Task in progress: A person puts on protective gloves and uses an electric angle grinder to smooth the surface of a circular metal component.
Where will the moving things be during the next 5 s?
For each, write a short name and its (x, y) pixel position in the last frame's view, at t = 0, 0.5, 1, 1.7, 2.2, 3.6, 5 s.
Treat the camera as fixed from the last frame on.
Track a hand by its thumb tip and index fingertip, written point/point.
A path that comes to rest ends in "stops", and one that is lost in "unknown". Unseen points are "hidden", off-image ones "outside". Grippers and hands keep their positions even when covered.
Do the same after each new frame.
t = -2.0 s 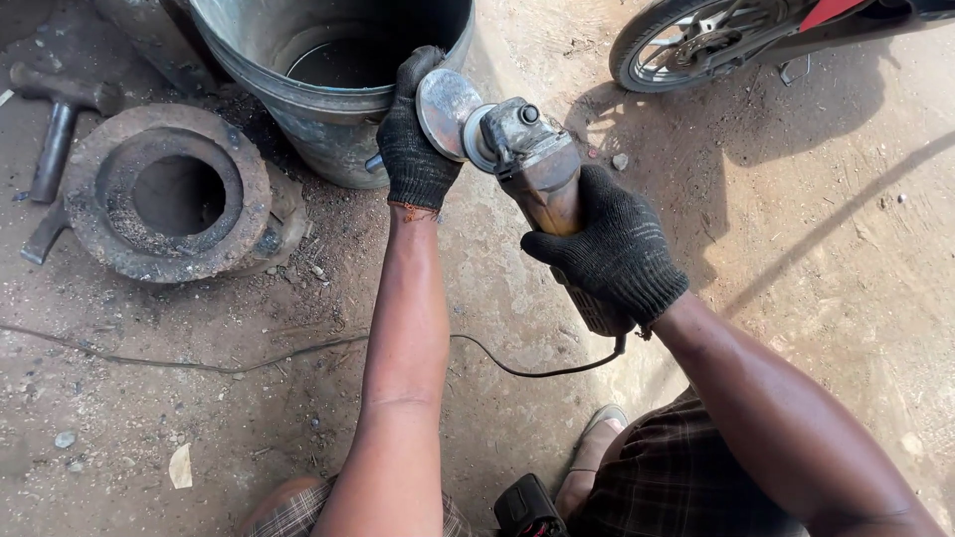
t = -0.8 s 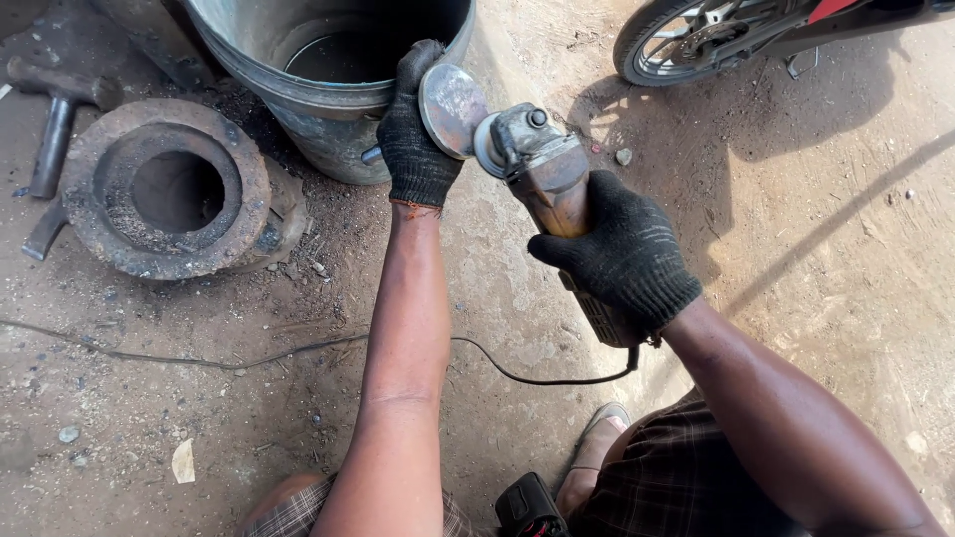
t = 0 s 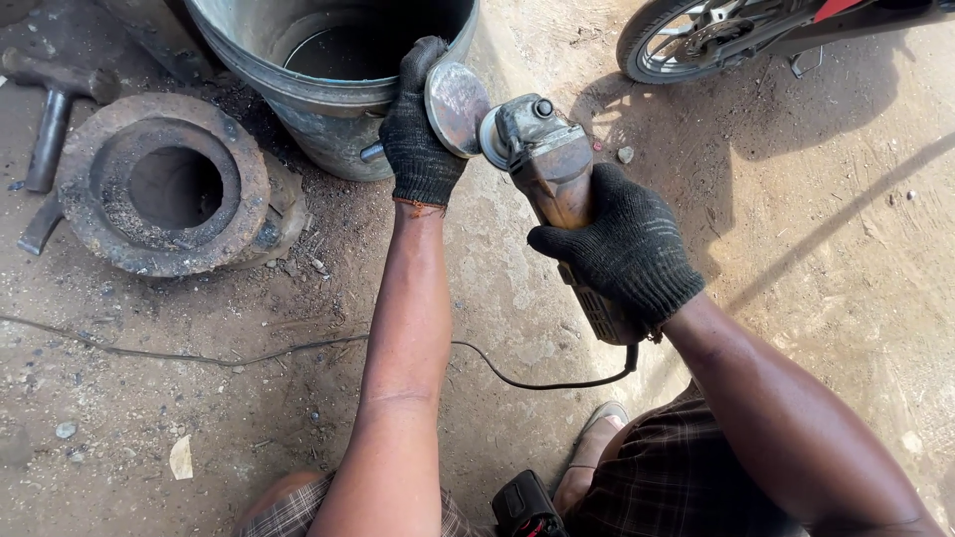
corded angle grinder: (560, 195) (547, 195) (549, 186) (539, 170) (536, 170) (522, 155) (520, 138)
metal disc with shaft: (452, 112) (447, 108) (444, 111) (440, 109) (436, 107) (429, 119) (439, 128)
left hand: (484, 101)/(437, 43) (473, 96)/(437, 44) (463, 94)/(439, 46) (460, 92)/(434, 46) (464, 93)/(436, 47) (425, 70)/(439, 47) (434, 74)/(451, 41)
right hand: (531, 241)/(558, 192) (525, 248)/(553, 188) (525, 237)/(568, 196) (514, 226)/(556, 177) (512, 224)/(561, 184) (500, 214)/(551, 160) (499, 196)/(548, 143)

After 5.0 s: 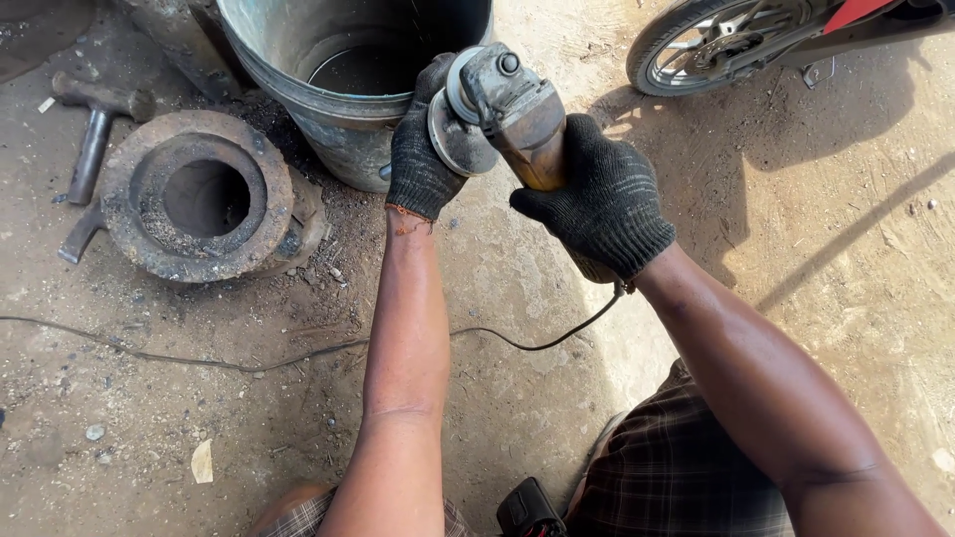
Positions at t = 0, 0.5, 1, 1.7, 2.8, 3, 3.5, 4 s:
metal disc with shaft: (457, 139) (454, 145) (453, 144) (451, 150) (452, 161) (452, 155) (451, 159) (458, 140)
left hand: (453, 89)/(469, 58) (466, 117)/(464, 85) (476, 123)/(476, 92) (487, 138)/(474, 101) (431, 96)/(466, 80) (432, 95)/(464, 74) (431, 88)/(466, 68) (485, 123)/(476, 81)
right hand: (514, 201)/(560, 151) (506, 191)/(544, 132) (509, 191)/(541, 126) (513, 197)/(537, 117) (528, 209)/(540, 124) (529, 206)/(545, 121) (529, 211)/(544, 129) (524, 190)/(549, 117)

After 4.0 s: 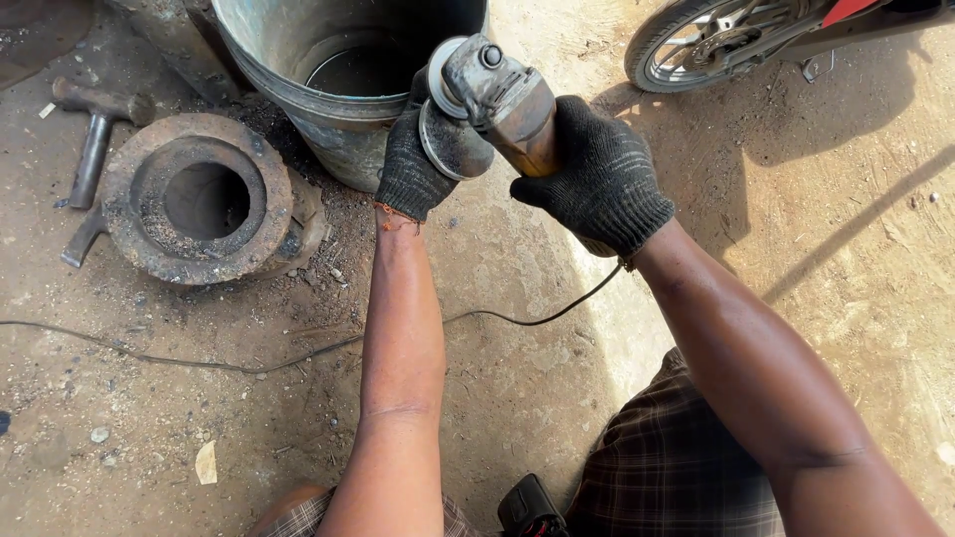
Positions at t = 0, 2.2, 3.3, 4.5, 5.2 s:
corded angle grinder: (527, 136) (520, 159) (522, 150) (546, 173) (572, 209)
metal disc with shaft: (451, 143) (441, 153) (444, 146) (443, 140) (464, 128)
left hand: (478, 125)/(468, 84) (485, 135)/(450, 67) (471, 125)/(448, 68) (438, 69)/(456, 80) (444, 97)/(447, 67)
right hand: (516, 192)/(539, 120) (513, 216)/(533, 140) (505, 205)/(539, 145) (529, 222)/(554, 148) (551, 253)/(573, 219)

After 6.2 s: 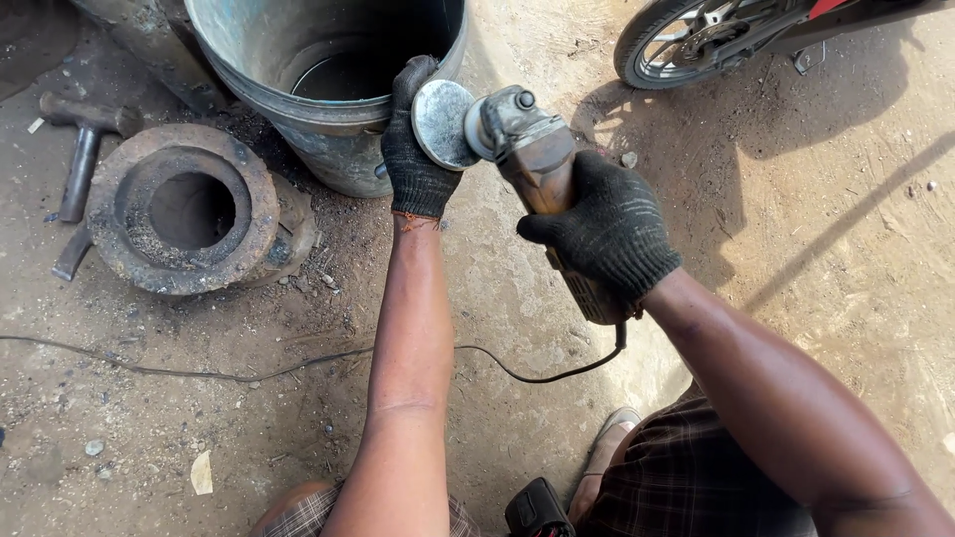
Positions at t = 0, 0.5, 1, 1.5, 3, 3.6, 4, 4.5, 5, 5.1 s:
corded angle grinder: (545, 185) (524, 191) (528, 174) (522, 178) (524, 161) (527, 172) (662, 172) (727, 185) (674, 192) (650, 196)
metal disc with shaft: (443, 125) (430, 126) (438, 129) (429, 131) (438, 134) (430, 126) (431, 139) (467, 183) (462, 157) (466, 155)
left hand: (415, 88)/(426, 61) (426, 97)/(427, 63) (417, 91)/(426, 64) (420, 95)/(427, 63) (436, 104)/(428, 65) (409, 72)/(424, 66) (418, 125)/(430, 123) (456, 138)/(485, 125) (500, 134)/(491, 148) (499, 135)/(492, 152)
right hand: (520, 227)/(547, 184) (515, 240)/(544, 182) (515, 221)/(552, 162) (509, 225)/(546, 161) (508, 209)/(553, 164) (512, 222)/(542, 168) (634, 166)/(652, 164) (697, 178)/(717, 181) (635, 217)/(674, 182) (592, 231)/(641, 184)

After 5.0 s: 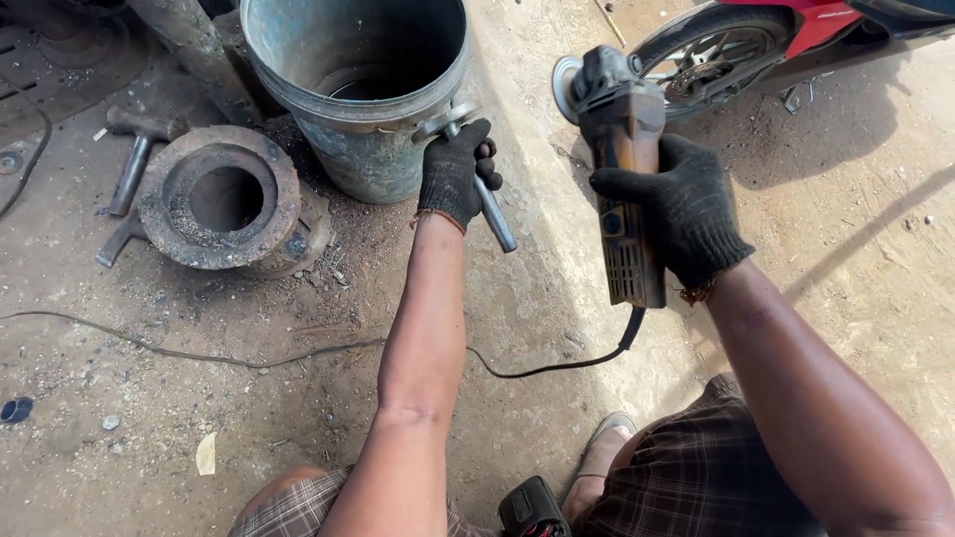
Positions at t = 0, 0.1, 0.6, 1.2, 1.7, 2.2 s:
corded angle grinder: (625, 158) (608, 165) (548, 168) (551, 170) (548, 171) (585, 157)
left hand: (489, 122)/(481, 133) (487, 122)/(481, 136) (487, 134)/(491, 140) (490, 138)/(492, 143) (491, 142)/(491, 147) (483, 132)/(478, 143)
right hand: (594, 179)/(627, 152) (560, 195)/(602, 157) (512, 198)/(557, 165) (516, 201)/(568, 169) (512, 198)/(564, 169) (554, 188)/(579, 156)

